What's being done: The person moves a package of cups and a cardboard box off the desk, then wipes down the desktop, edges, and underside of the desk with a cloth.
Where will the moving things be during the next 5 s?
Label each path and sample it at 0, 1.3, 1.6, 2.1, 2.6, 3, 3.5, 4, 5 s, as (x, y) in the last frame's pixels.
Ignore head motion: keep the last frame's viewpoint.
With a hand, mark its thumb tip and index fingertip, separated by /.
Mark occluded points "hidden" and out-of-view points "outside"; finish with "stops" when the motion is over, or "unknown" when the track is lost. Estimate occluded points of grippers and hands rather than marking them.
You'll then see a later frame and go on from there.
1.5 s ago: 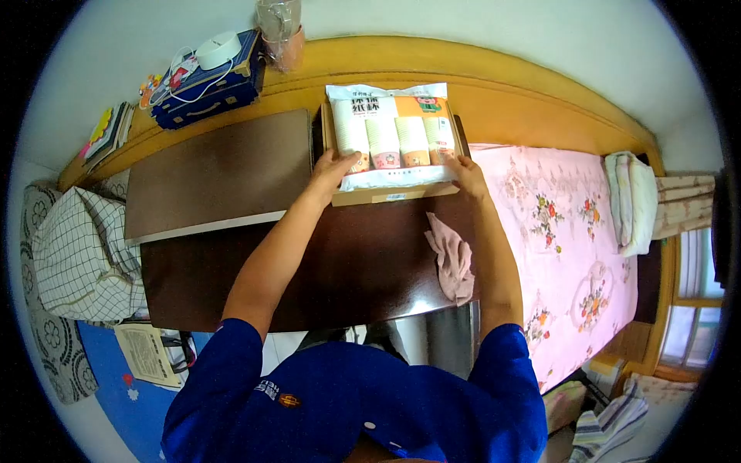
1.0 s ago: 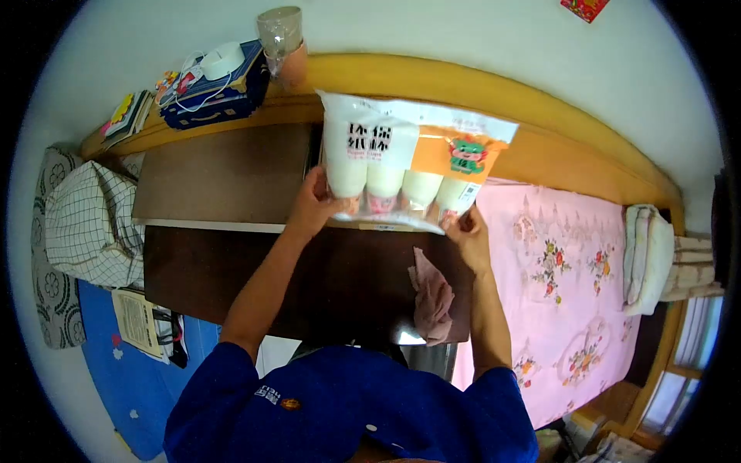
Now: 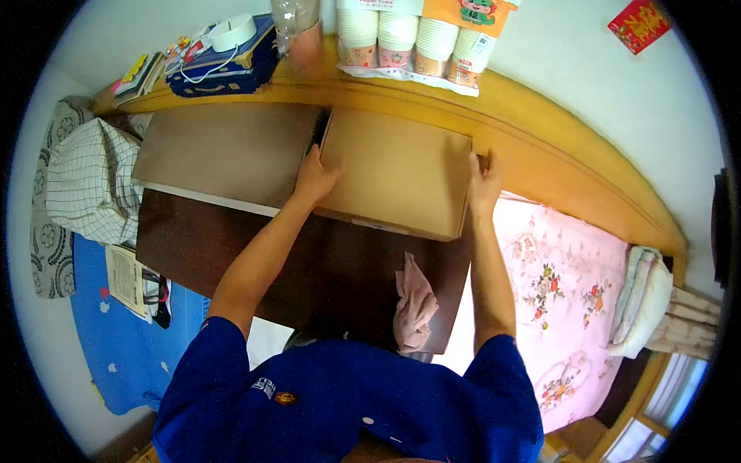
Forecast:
tan cardboard box: (394, 174) (592, 98) (577, 88) (566, 92) stops
pink cloth: (415, 304) (415, 304) (415, 304) (415, 304) (405, 293) (332, 153) (373, 155) (346, 149) (446, 149)
left hand: (343, 165)/(320, 145) (529, 115)/(522, 67) (516, 103)/(492, 55) (496, 133)/(488, 96) (314, 254)/(316, 243) (307, 251)/(307, 238) stops
right hand: (471, 153)/(488, 147) (610, 163)/(620, 155) (601, 141)/(612, 137) (574, 163)/(589, 162) (406, 301)/(408, 286) (336, 157)/(357, 130) (376, 153)/(384, 128) (343, 153)/(344, 127) (453, 160)/(454, 142)

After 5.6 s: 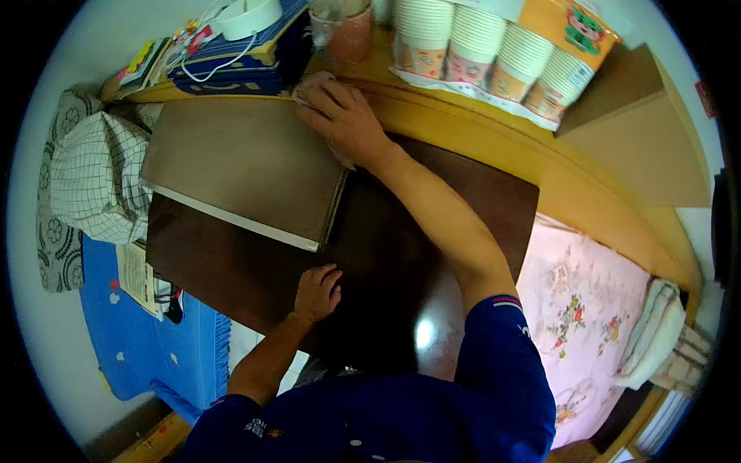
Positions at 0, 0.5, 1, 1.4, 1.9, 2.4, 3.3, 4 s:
pink cloth: (315, 95) (367, 110) (516, 139) (532, 173) (558, 165) (592, 196) (574, 194) (503, 193)
left hand: (337, 287)/(338, 272) (338, 288)/(339, 273) (362, 275)/(364, 258) (393, 245)/(392, 223) stops
right hand: (327, 122)/(304, 109) (404, 128)/(387, 114) (506, 162)/(518, 145) (555, 182)/(562, 174) (524, 161)/(538, 152) (593, 205)/(604, 209) (570, 191)/(574, 194) (516, 202)/(527, 191)

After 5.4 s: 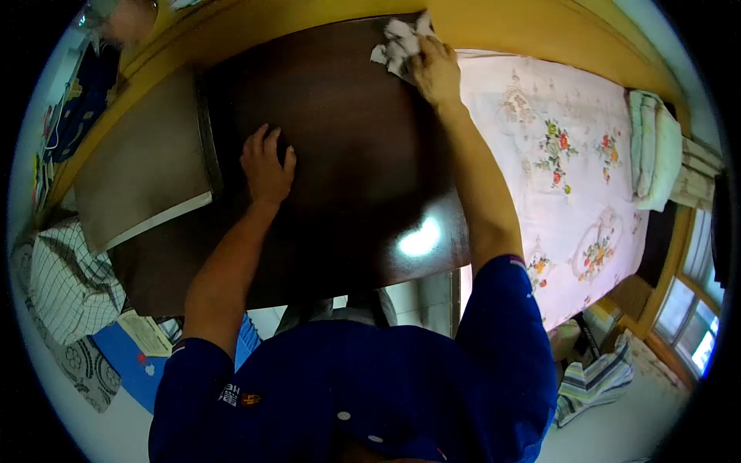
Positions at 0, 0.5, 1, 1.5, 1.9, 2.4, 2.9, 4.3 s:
pink cloth: (401, 46) (411, 203) (462, 201) (500, 191) (462, 47) (443, 70) (464, 77) (467, 91)
left hand: (288, 149)/(276, 130) (288, 148)/(276, 128) (290, 150)/(277, 130) (418, 107)/(414, 83) (434, 100)/(430, 77) (433, 102)/(430, 77) (432, 101)/(427, 77) (436, 101)/(433, 78)
right hand: (414, 59)/(420, 41) (406, 229)/(411, 208) (457, 223)/(469, 210) (503, 196)/(501, 185) (469, 53)/(459, 46) (446, 70)/(435, 78) (474, 79)/(456, 72) (472, 103)/(468, 98)

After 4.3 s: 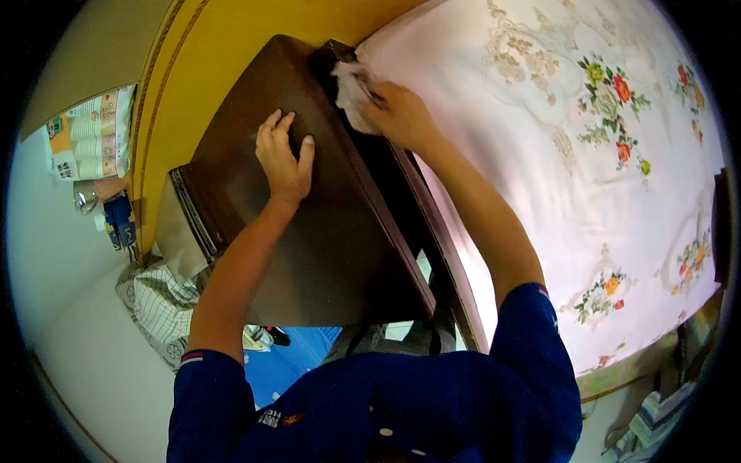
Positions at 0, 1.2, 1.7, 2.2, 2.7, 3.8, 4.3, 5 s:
pink cloth: (354, 95) (344, 91) (335, 68) (305, 43) (324, 60) (332, 93) (333, 90) (407, 174)
left hand: (308, 139)/(290, 115) (306, 140)/(290, 116) (306, 142)/(290, 116) (307, 142)/(290, 117) (308, 139)/(293, 114) (307, 139)/(290, 113) (309, 140)/(292, 114) (331, 124)/(296, 98)
right hand: (363, 108)/(369, 98) (360, 111)/(360, 103) (338, 102)/(336, 92) (311, 56)/(309, 49) (326, 70)/(312, 81) (335, 85)/(323, 92) (329, 95)/(319, 113) (427, 145)/(404, 160)

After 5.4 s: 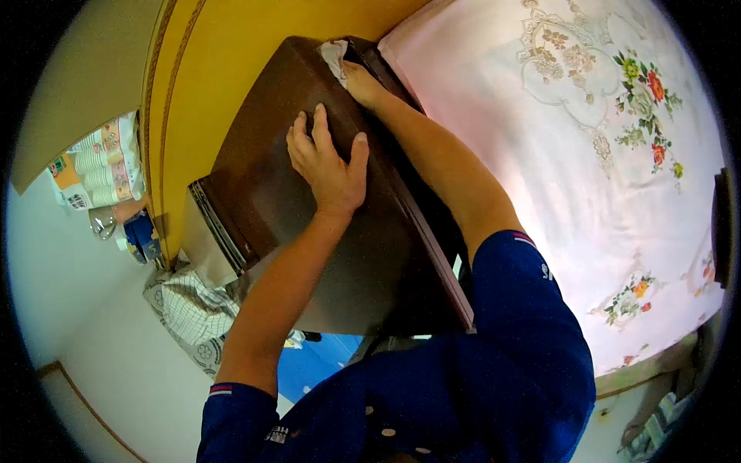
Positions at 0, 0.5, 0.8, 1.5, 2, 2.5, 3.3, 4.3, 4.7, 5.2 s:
pink cloth: (335, 59) (426, 208) (471, 244) (372, 87) (479, 290) (336, 61) (478, 298) (454, 257) (460, 266) (492, 293)
right hand: (328, 68)/(327, 77) (426, 227)/(416, 221) (472, 249)/(464, 238) (389, 135)/(380, 121) (480, 301)/(474, 285) (332, 69)/(329, 74) (488, 291)/(477, 289) (451, 272)/(443, 275) (449, 288)/(446, 274) (494, 296)/(491, 279)

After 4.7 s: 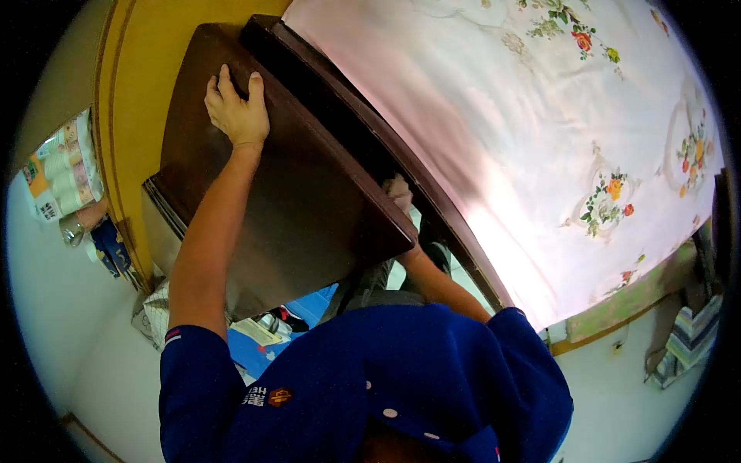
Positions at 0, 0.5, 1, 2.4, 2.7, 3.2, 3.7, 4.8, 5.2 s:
pink cloth: (398, 192) (430, 202) (294, 74) (281, 74) (278, 75) (259, 61) hidden (404, 233) (382, 213)
left hand: (257, 75)/(223, 66) (259, 76)/(224, 67) (274, 82)/(233, 60) (271, 91)/(256, 71) (272, 93)/(255, 74) (270, 91)/(241, 64) (255, 85)/(228, 63) (276, 221)/(265, 206) (279, 224)/(268, 207)
right hand: (391, 216)/(387, 205) (432, 204)/(426, 188) (293, 76)/(297, 53) (390, 100)/(389, 106) (467, 249)/(472, 244) (253, 73)/(258, 54) (290, 87)/(270, 71) (404, 250)/(412, 230) (380, 231)/(386, 209)

